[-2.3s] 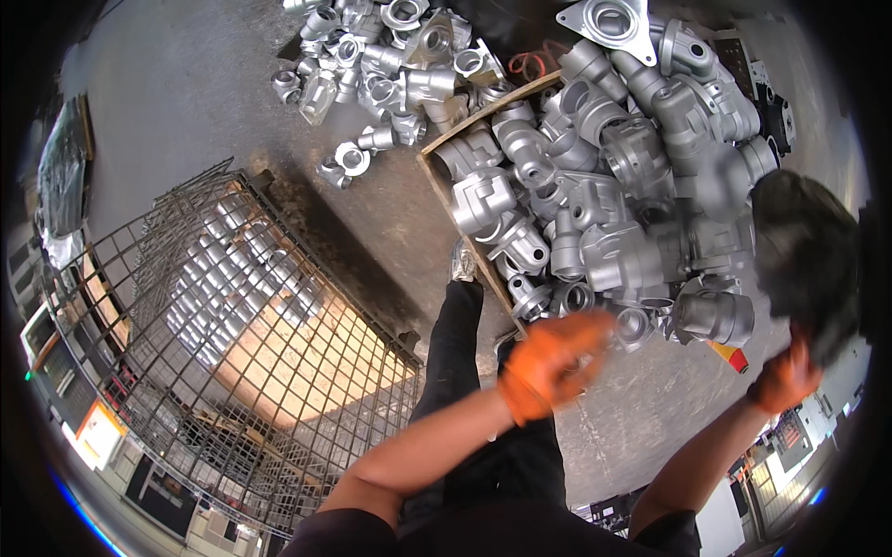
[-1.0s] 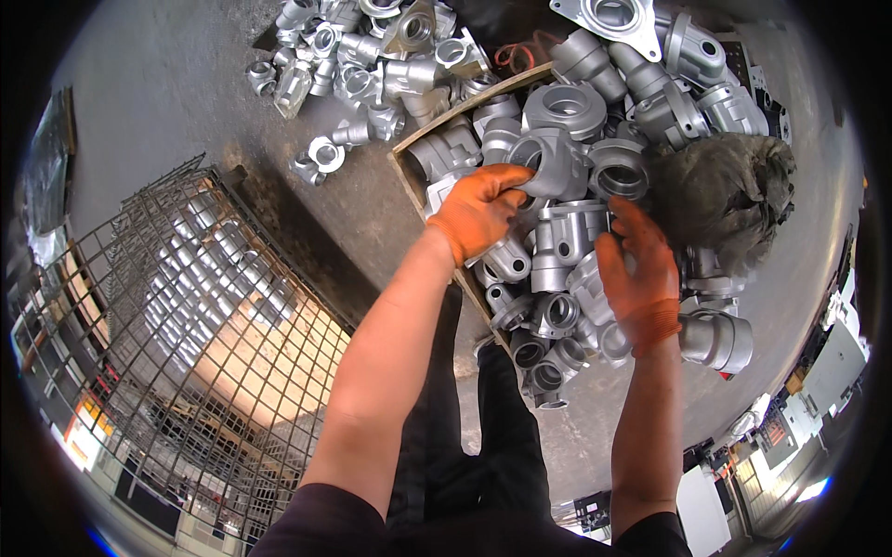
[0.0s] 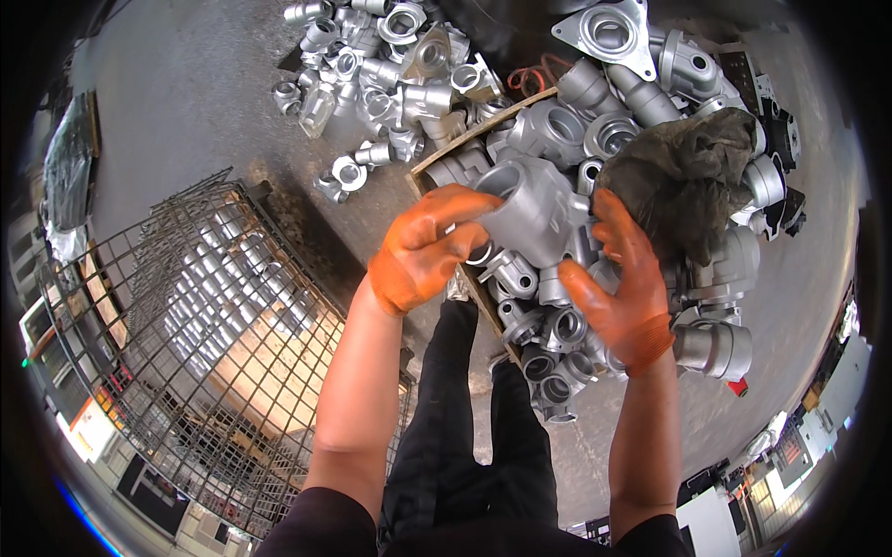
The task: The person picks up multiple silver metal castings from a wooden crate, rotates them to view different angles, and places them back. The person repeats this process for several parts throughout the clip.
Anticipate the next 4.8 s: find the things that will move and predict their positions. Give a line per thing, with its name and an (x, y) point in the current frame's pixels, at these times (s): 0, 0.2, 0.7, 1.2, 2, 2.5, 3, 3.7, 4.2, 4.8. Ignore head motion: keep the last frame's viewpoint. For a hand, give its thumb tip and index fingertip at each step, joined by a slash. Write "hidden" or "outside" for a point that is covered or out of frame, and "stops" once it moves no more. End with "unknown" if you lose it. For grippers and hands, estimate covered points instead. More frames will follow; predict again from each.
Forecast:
silver metal casting: (530, 209) (550, 230) (738, 235) (697, 177) stops
silver metal casting: (460, 222) (460, 222) (460, 222) (474, 221) (448, 275) (512, 354) (554, 390) (568, 365) (589, 365) (561, 350)
silver metal casting: (457, 167) (457, 167) (457, 167) (457, 167) (457, 167) (457, 167) (457, 167) (457, 167) (467, 167) (430, 265)
left hand: (475, 237)/(490, 218) (484, 265)/(501, 240) (441, 251)/(416, 218) (474, 258)/(455, 198) (456, 316)/(438, 223) (467, 402)/(489, 272) (514, 408)/(520, 305) (466, 212)/(453, 201) (465, 172)/(452, 176) (449, 296)/(445, 287)
right hand: (566, 268)/(606, 197) (545, 293)/(615, 188) (721, 281)/(796, 235) (698, 221)/(735, 186) (544, 286)/(536, 218) (579, 325)/(545, 281) (562, 347)/(519, 298) (606, 377)/(572, 337) (607, 380)/(574, 342) (597, 370)/(554, 329)

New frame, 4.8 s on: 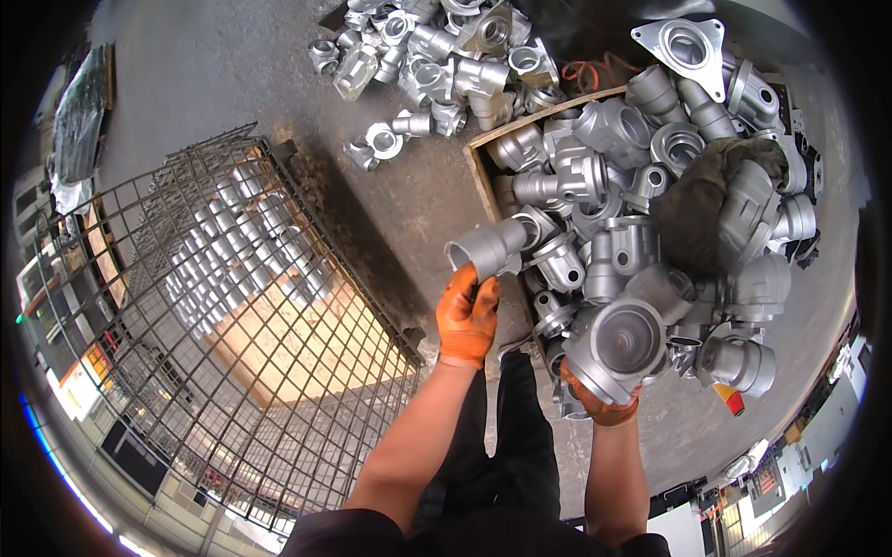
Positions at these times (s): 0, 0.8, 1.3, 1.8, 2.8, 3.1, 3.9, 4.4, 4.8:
silver metal casting: (617, 350) (465, 370) (445, 296) (459, 289) (457, 235) (473, 207) (502, 233) (551, 280) (801, 217)
silver metal casting: (488, 248) (450, 328) (402, 274) (421, 266) (426, 221) (440, 182) (474, 195) (551, 226) (818, 173)
silver metal casting: (569, 177) (569, 177) (569, 177) (589, 174) (539, 219) (558, 265) (536, 298) (614, 481) (629, 536)
left hand: (494, 282)/(490, 272) (449, 379)/(452, 342) (429, 292)/(424, 281) (444, 285)/(439, 278) (451, 232)/(445, 231) (463, 200)/(459, 198) (448, 215)/(446, 208) (486, 273)/(504, 241) (757, 198)/(757, 164)
right hand: (640, 372)/(599, 327) (478, 377)/(481, 337) (509, 197)/(525, 180) (541, 192)/(545, 185) (563, 246)/(567, 223) (578, 287)/(590, 270) (567, 343)/(573, 306) (606, 488)/(621, 455) (604, 544)/(625, 518)

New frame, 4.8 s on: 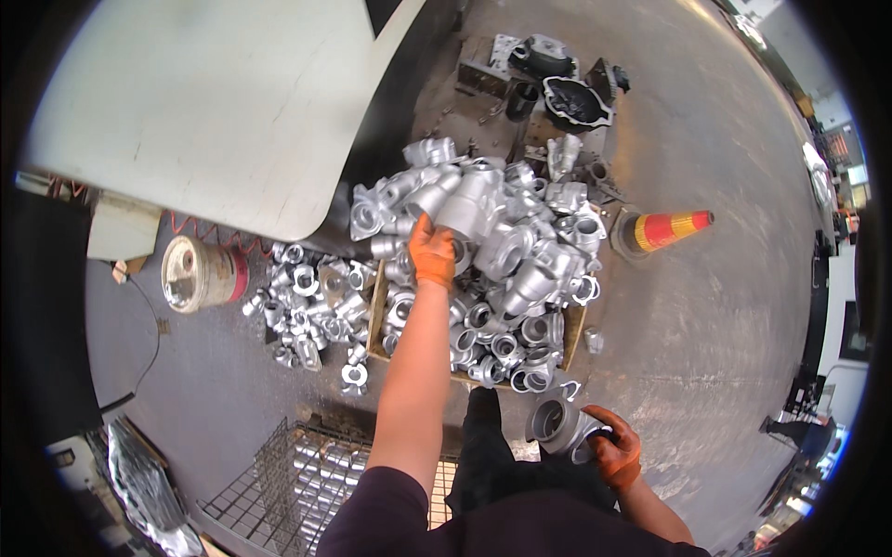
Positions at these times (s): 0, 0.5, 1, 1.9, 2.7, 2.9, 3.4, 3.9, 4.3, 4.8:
silver metal casting: (471, 203) (479, 222) stops
silver metal casting: (564, 426) (628, 420) (700, 429) (763, 473) (761, 488) (770, 487) (760, 480) (741, 440) (626, 389) (615, 220)
left hand: (452, 235)/(443, 217) (438, 230)/(426, 218) (445, 293)/(433, 280) (752, 526)/(790, 450) unknown
right hand: (599, 444)/(593, 418) (651, 444)/(649, 414) (721, 447)/(715, 422) (797, 490)/(791, 466) unknown

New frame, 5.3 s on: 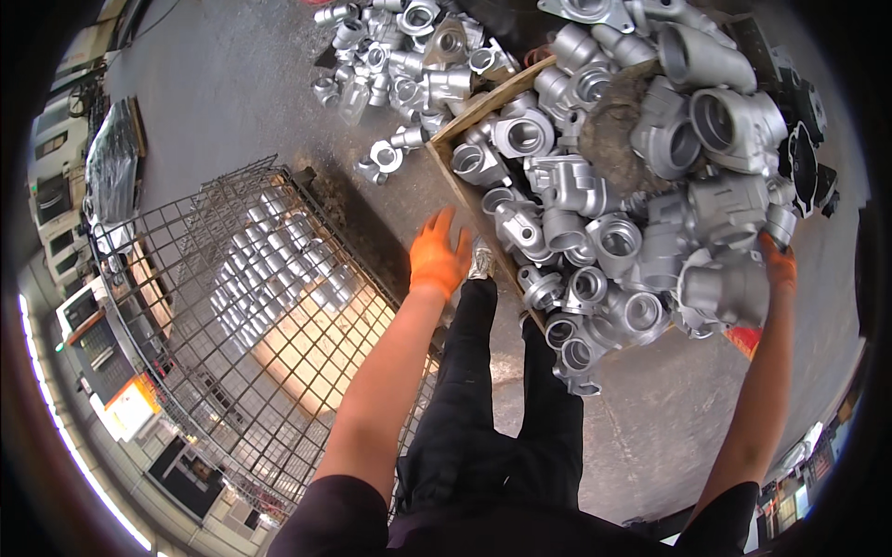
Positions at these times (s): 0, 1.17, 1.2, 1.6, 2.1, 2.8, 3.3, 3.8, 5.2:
silver metal casting: (478, 163) (562, 278) (569, 278) (625, 313) (648, 341) (681, 380) (686, 388) (674, 367) hidden
left hand: (466, 232)/(450, 207) (495, 348)/(509, 264) (513, 361)/(524, 242) (593, 449)/(595, 280) (658, 498)/(705, 372) (716, 484)/(759, 431) (739, 484)/(769, 426) (756, 413)/(751, 409) (585, 439)/(606, 424)
right hand: (762, 233)/(773, 239) (563, 390)/(624, 256) (573, 401)/(631, 264) (639, 459)/(645, 340) (658, 492)/(702, 385) (708, 503)/(737, 427) (723, 493)/(737, 433) (709, 479)/(735, 456) (560, 401)/(561, 400)

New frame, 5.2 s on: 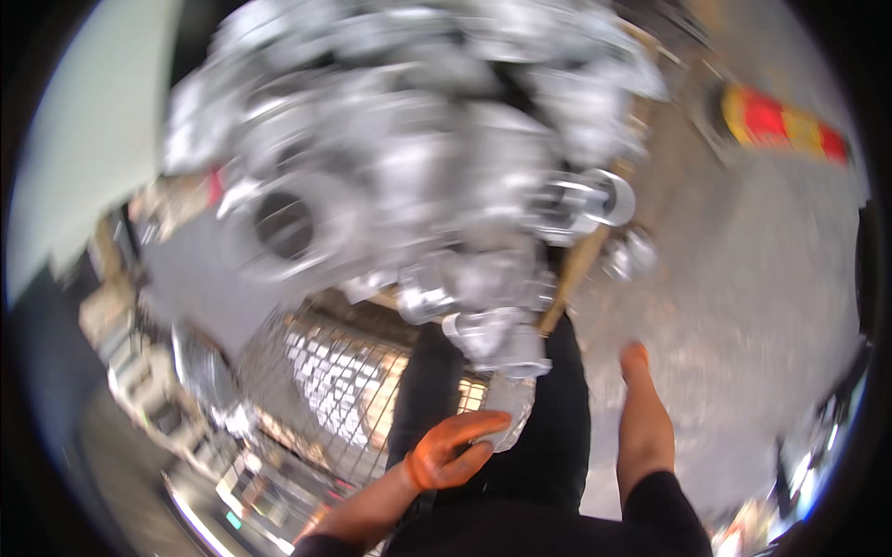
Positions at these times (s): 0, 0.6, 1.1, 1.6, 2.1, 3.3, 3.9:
silver metal casting: (290, 215) (290, 215) (255, 273) (215, 315) (188, 369) (727, 375) (618, 309)
left hand: (482, 442)/(498, 418) (322, 225)/(315, 224) (277, 286)/(254, 264) (202, 377)/(187, 329) (196, 421)/(181, 349) (662, 426)/(691, 339) (599, 363)/(611, 346)
right hand: (616, 344)/(620, 341) (601, 383)/(604, 385) (302, 344)/(300, 295) (238, 353)/(243, 340) (248, 406)/(239, 349) (706, 409)/(662, 329) (614, 308)/(607, 307)

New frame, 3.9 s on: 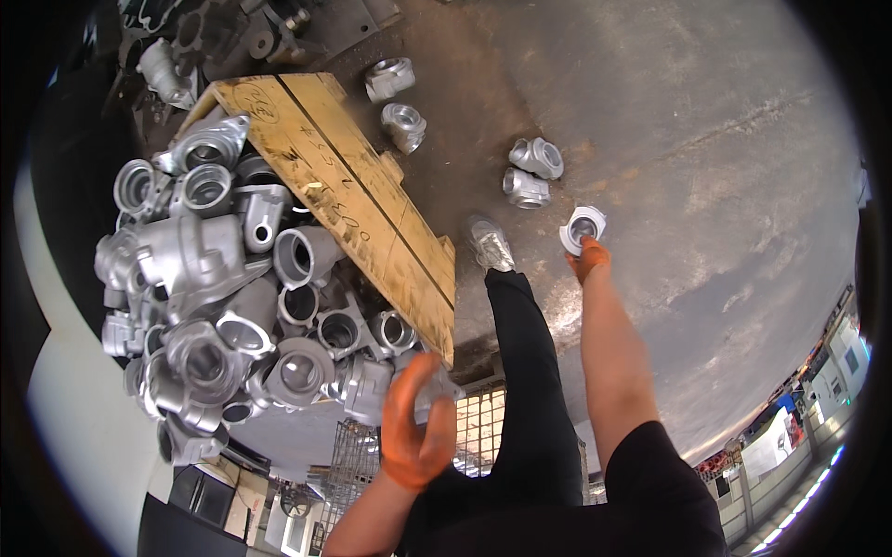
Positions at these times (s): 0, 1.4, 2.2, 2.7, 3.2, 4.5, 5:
silver metal casting: hidden (272, 400) (269, 403) (246, 475) (286, 466) (265, 431) (243, 358)
silver metal casting: hidden (255, 353) (255, 353) (255, 353) (255, 340) (243, 418) (277, 433)
left hand: (436, 400)/(432, 378) (337, 455)/(332, 446) (323, 443)/(314, 436) (271, 473)/(258, 439) (327, 450)/(317, 437) (285, 415)/(283, 407) (254, 350)/(254, 349)
right hand: (581, 230)/(577, 233) (296, 383)/(291, 360) (278, 380)/(268, 362) (245, 446)/(256, 423) (271, 347)/(264, 331) (255, 441)/(239, 427) (293, 451)/(281, 445)

